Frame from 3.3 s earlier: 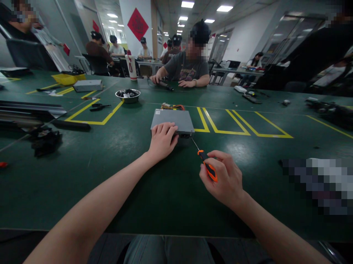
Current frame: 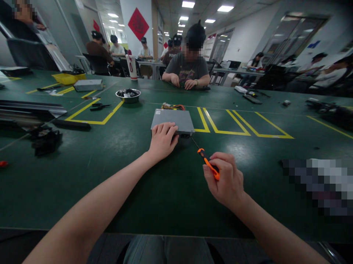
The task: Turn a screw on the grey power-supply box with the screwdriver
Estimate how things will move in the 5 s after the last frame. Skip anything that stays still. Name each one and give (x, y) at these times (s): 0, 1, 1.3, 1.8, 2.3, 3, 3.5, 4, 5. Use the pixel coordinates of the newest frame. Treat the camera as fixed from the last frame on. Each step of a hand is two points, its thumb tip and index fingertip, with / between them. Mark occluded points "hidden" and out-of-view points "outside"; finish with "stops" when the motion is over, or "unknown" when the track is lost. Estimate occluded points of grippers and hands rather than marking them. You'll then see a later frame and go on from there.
orange and black screwdriver: (205, 157) (203, 159) (204, 160) (193, 158) (188, 159) (191, 157) stops
right hand: (206, 167)/(208, 163) (204, 167)/(205, 164) (206, 171)/(205, 173) (194, 170)/(193, 170) (187, 172)/(184, 170) (193, 171)/(188, 168) (192, 172)/(185, 169) (192, 172)/(185, 168) (191, 171)/(189, 167)

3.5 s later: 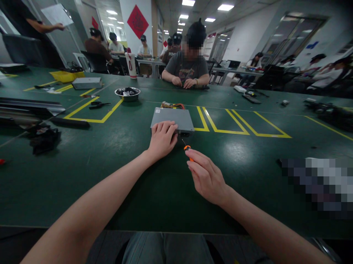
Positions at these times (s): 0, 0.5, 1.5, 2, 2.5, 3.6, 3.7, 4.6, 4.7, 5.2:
right hand: (192, 171)/(185, 167) (191, 170)/(185, 166) (191, 169)/(189, 165) (190, 168)/(189, 162) (184, 169)/(190, 159) (189, 167)/(186, 163) (188, 167)/(187, 157) (193, 165)/(189, 154) (192, 166)/(187, 157) (192, 165)/(188, 158)

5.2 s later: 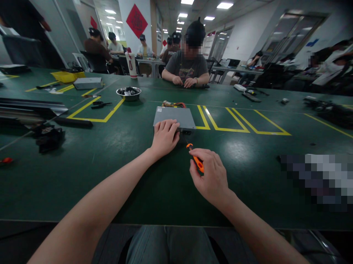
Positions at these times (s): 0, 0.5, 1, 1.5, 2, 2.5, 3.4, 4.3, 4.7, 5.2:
orange and black screwdriver: (192, 152) (193, 151) (193, 150) (199, 148) (194, 153) (204, 155) (205, 153) stops
right hand: (195, 162)/(191, 155) (195, 160)/(192, 154) (195, 159)/(191, 156) (199, 157)/(202, 152) (194, 163)/(193, 158) (204, 164)/(203, 162) (205, 163)/(203, 154) (203, 163)/(205, 157) (206, 160)/(206, 159) (207, 161)/(207, 158)

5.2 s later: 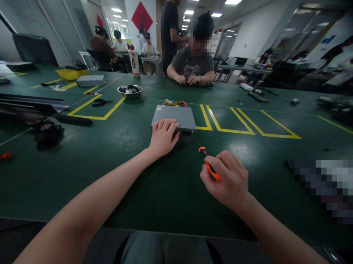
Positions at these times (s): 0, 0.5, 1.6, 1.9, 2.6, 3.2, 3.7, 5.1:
orange and black screwdriver: (205, 155) (205, 153) (204, 156) (205, 154) (204, 155) (201, 158) (195, 159) (191, 155)
right hand: (206, 165)/(206, 162) (207, 165)/(205, 163) (201, 166)/(201, 161) (205, 164)/(205, 161) (201, 165)/(205, 155) (198, 169)/(197, 166) (196, 172)/(193, 169) (191, 169)/(189, 165)

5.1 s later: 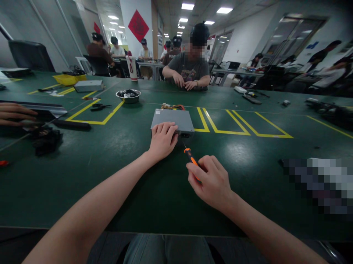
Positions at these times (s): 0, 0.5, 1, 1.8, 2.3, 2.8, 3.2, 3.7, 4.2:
right hand: (191, 170)/(189, 167) (193, 168)/(189, 164) (198, 168)/(197, 157) (194, 167)/(189, 163) (190, 170)/(182, 167) (194, 171)/(186, 164) (194, 170)/(187, 168) (195, 169)/(188, 165) (189, 172)/(182, 167)

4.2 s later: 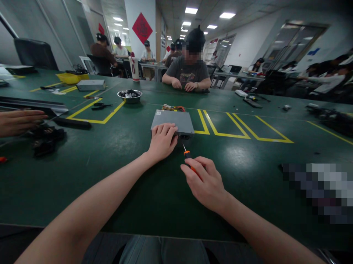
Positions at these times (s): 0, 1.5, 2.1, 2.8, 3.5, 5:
orange and black screwdriver: (189, 158) (202, 158) (200, 157) stops
right hand: (187, 174)/(181, 169) (203, 170)/(201, 169) (201, 169)/(200, 164) (196, 171)/(194, 165) (200, 168)/(198, 158) (198, 169)/(195, 167)

